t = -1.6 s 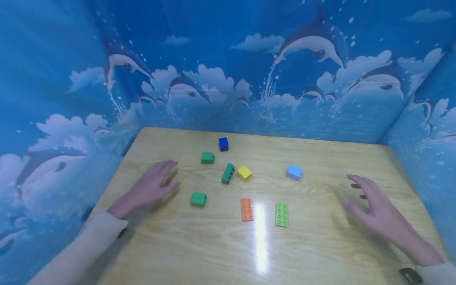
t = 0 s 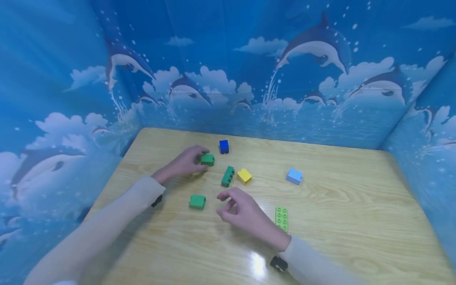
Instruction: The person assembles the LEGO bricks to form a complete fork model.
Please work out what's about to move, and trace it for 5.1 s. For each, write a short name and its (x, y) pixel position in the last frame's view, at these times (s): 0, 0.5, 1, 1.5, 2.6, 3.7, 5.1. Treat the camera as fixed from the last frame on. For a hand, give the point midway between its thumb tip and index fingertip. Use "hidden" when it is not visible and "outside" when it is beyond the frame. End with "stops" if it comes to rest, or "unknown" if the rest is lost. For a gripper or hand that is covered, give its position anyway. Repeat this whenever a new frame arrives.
green square brick: (207, 160) (207, 160) (199, 161) (195, 169) (187, 178) stops
green square brick: (197, 202) (197, 202) (196, 203) (197, 204) (189, 172) (184, 170) (184, 171)
left hand: (208, 159) (207, 160) (199, 161) (193, 169) (183, 172) (184, 176) (172, 184)
right hand: (218, 205) (198, 201) (192, 204) (195, 207) (190, 172) (183, 170) (197, 175)

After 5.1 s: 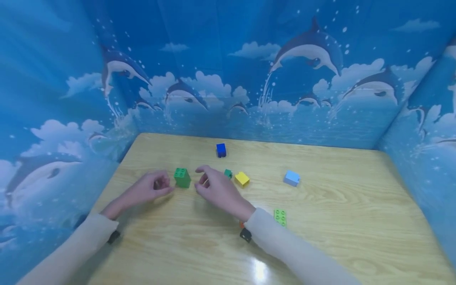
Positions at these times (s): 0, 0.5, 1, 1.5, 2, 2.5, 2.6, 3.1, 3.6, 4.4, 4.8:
lime green flat plate: (280, 219) (280, 219) (280, 219) (280, 219) (281, 219) (278, 217) (277, 217) (272, 221) (264, 220) stops
left hand: (170, 189) (181, 198) (208, 204) (231, 208) (245, 213) (240, 216) (237, 216) (232, 216) stops
right hand: (194, 179) (217, 182) (253, 194) (280, 208) (279, 220) (280, 223) (280, 223) (277, 224) (271, 223) stops

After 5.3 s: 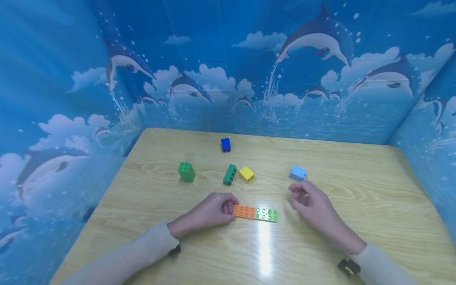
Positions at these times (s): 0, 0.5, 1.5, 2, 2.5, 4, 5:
light blue square brick: (299, 173) (299, 173) (298, 174) (298, 180) (286, 201) (274, 213) (274, 213)
right hand: (289, 194) (304, 176) (303, 177) (301, 179) (288, 202) (274, 215) (276, 191)

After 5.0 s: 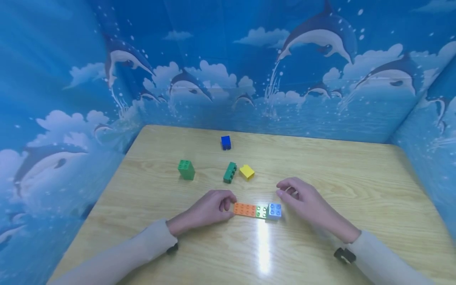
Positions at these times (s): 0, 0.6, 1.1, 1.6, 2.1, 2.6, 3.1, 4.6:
yellow square brick: (247, 172) (247, 172) (247, 171) (248, 172) (255, 179) (258, 180) (259, 191) (258, 208)
right hand: (277, 190) (258, 176) (246, 170) (243, 172) (254, 176) (257, 177) (260, 189) (255, 210)

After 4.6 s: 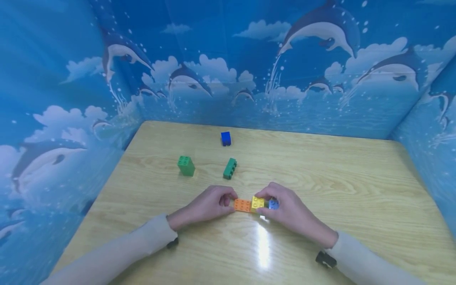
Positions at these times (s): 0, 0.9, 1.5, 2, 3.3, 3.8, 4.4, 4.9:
left hand: (236, 206) (228, 199) (222, 162) (224, 139) (225, 137) (227, 131) (229, 136) (232, 142)

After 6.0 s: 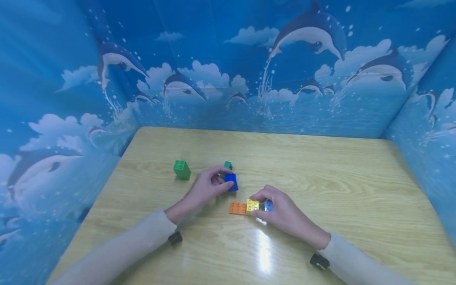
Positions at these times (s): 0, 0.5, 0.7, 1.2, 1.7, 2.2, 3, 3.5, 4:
dark blue square brick: (231, 182) (233, 198) (232, 201) (234, 204) stops
left hand: (232, 180) (235, 196) (235, 200) (236, 202) (237, 205) (237, 205) (220, 178) (223, 174) (227, 173)

